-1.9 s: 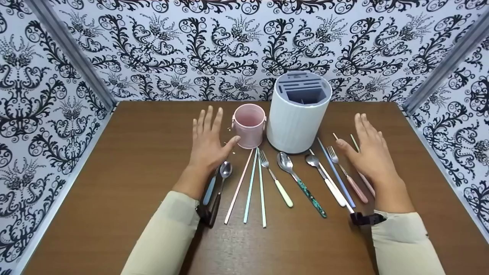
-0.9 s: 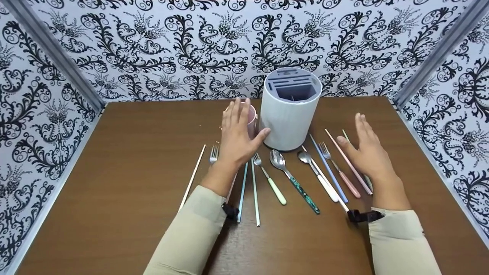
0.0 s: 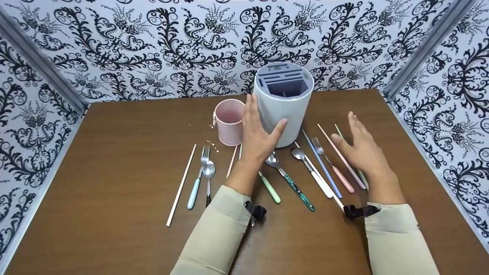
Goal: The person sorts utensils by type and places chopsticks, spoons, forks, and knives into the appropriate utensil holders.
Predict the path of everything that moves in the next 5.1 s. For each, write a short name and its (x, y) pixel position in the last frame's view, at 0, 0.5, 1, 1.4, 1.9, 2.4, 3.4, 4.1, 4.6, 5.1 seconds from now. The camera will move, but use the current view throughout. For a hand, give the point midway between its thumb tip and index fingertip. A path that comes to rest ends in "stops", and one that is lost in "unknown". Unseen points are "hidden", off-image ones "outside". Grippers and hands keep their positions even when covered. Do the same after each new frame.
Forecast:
mint green chopstick: (341, 134) (341, 134) (341, 134) (341, 134) (341, 134) (341, 145) (340, 143) (343, 134) (346, 125) (343, 117)
right hand: (344, 126) (348, 128) (349, 134) (349, 146) (352, 157) (351, 159) (352, 158) (358, 145) (358, 137) (355, 129)

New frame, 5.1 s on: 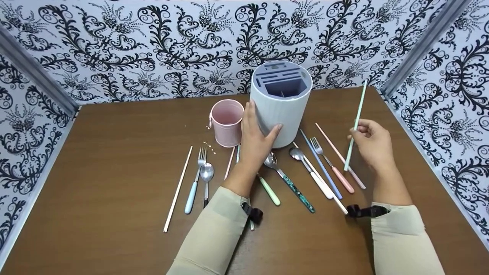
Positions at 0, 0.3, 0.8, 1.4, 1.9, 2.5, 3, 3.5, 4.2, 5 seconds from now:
mint green chopstick: (356, 125) (353, 120) (349, 117) (352, 88) (356, 63) (357, 54) (332, 59) (323, 61) (315, 61) (280, 84)
right hand: (354, 129) (349, 125) (347, 120) (347, 94) (352, 67) (350, 59) (326, 67) (321, 70) (318, 72) (319, 73)

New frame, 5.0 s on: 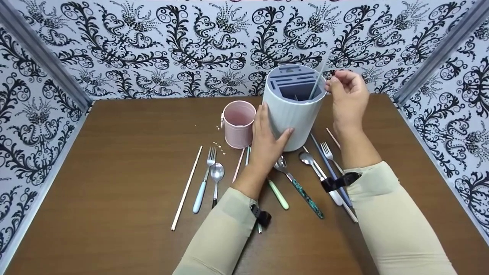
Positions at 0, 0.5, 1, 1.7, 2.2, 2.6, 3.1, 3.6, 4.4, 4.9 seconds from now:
pink chopstick: (335, 140) (335, 140) (335, 140) (335, 140) (335, 140) (335, 140) (335, 140) (335, 140) (335, 140) (350, 154)
right hand: (335, 78) (339, 84) (343, 96) (349, 118) (345, 125) (342, 128) (346, 133) (345, 142) (347, 158) (345, 161)

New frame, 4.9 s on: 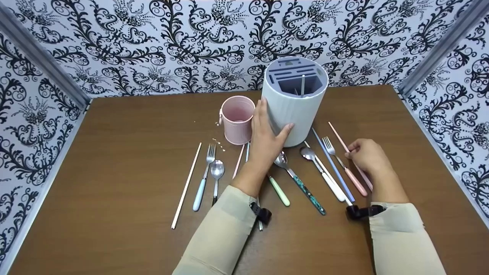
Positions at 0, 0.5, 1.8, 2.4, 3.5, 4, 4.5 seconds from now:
pink chopstick: (351, 153) (352, 153) (352, 149) (353, 144) (363, 121) (369, 105) (393, 67)
right hand: (348, 155) (348, 156) (350, 151) (351, 146) (354, 128) (363, 109) (389, 69)

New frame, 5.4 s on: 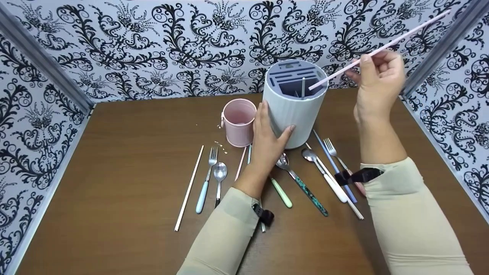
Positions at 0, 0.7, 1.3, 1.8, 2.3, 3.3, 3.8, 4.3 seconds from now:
pink chopstick: (379, 50) (356, 55) (342, 58) (341, 57) (341, 59) (327, 74) stops
right hand: (369, 55) (347, 62) (333, 70) (332, 71) (332, 71) (337, 80) (338, 92) (340, 109)

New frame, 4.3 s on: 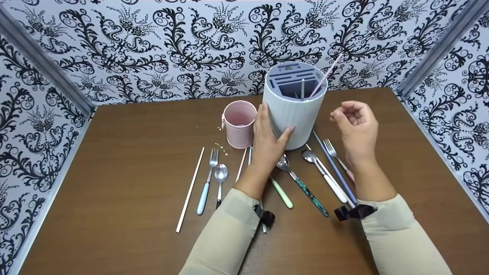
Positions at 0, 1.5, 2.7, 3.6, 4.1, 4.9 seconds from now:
right hand: (340, 110) (336, 139) (344, 158) (348, 175) stops

